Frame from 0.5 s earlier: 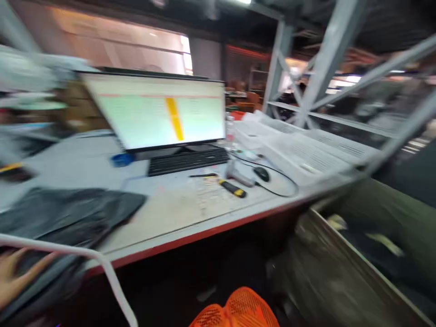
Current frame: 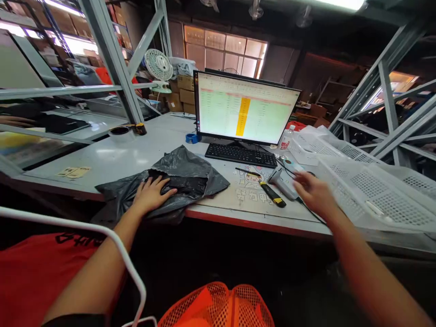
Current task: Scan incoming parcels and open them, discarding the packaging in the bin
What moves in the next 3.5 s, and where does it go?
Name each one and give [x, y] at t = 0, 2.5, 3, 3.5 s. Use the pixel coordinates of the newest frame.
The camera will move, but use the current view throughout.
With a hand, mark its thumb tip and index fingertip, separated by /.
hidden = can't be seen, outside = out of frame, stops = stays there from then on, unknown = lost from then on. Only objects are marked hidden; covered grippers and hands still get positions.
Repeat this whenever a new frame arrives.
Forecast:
red fabric sack: [41, 277] outside outside outside
left hand: [172, 191]/[167, 180] [95, 251]/[105, 258] [75, 264]/[79, 267] [67, 282]/[72, 283]

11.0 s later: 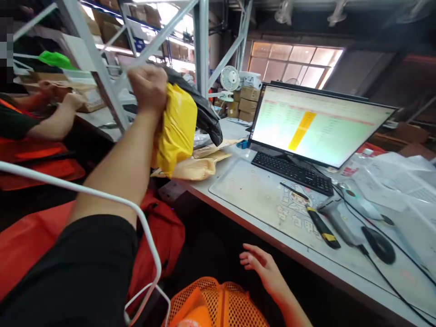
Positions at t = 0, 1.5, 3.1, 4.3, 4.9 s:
yellow plastic mailer: [176, 125] [276, 204] [285, 198] [285, 198] [262, 178]
gray barcode scanner: [339, 218] [335, 212] [338, 205] hidden hidden
black and yellow utility knife: [323, 227] [323, 227] [323, 227] [316, 219] [329, 206]
black plastic mailer: [201, 109] [210, 134] stops
light gray plastic mailer: [202, 141] [184, 143] stops
left hand: [176, 88]/[178, 101] [252, 215]/[257, 218] unknown
right hand: [248, 256]/[240, 247] [335, 224]/[343, 215] [338, 204]/[350, 199] [317, 205]/[315, 197] [335, 214]/[329, 203]

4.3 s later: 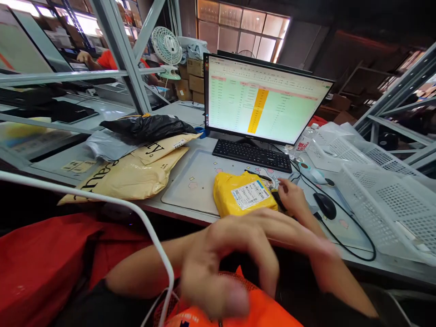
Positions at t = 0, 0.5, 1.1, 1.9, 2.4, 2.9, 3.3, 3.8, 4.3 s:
yellow plastic mailer: [244, 195] [222, 174] [222, 185] [232, 203] [218, 208] [224, 235] [228, 234] [232, 229] [226, 220]
light blue product box: hidden hidden hidden hidden [221, 200] [229, 221] [236, 220] [236, 216] [230, 209]
black and yellow utility knife: [279, 200] [288, 187] [256, 197] [287, 206] stops
left hand: [255, 291]/[273, 256] [206, 178]/[208, 176] [195, 165]/[205, 179] [238, 191]/[231, 196] [202, 226]/[197, 237] [200, 231]/[199, 218] [205, 248]/[204, 240] [207, 223]/[213, 212] [207, 192]/[207, 189]
right hand: [279, 187]/[276, 179] [293, 195]/[288, 184] [263, 202]/[252, 191] [231, 175]/[228, 167] [224, 178]/[222, 178] [245, 196]/[245, 205] [243, 187]/[245, 196] [242, 191]/[247, 202] [241, 191]/[246, 200]

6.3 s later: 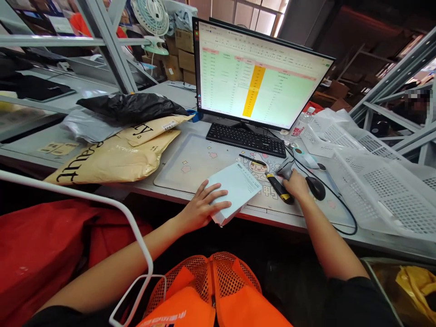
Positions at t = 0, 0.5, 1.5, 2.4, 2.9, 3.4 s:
light blue product box: [233, 191] [233, 192] [208, 161] [232, 175] hidden hidden
black plastic mailer: [133, 107] [133, 107] [133, 107] hidden hidden [150, 106]
left hand: [215, 210]/[229, 205] [213, 210]/[228, 206] [201, 175]/[190, 165] unknown

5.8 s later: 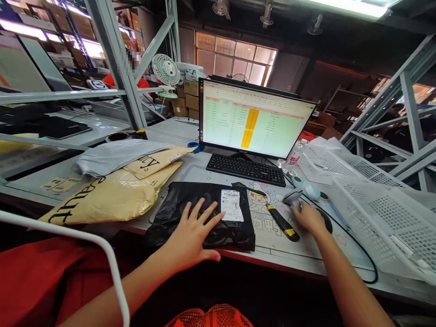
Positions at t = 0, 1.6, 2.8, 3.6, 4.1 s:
gray barcode scanner: [296, 200] hidden [297, 210] stops
black and yellow utility knife: [283, 223] [259, 188] hidden [282, 221] [282, 221]
black plastic mailer: [204, 216] hidden [219, 220] [216, 231] [209, 234]
right hand: [292, 204]/[299, 199] [264, 194]/[259, 175] [248, 199]/[242, 192] [220, 207]/[218, 206] [233, 198]/[234, 201]

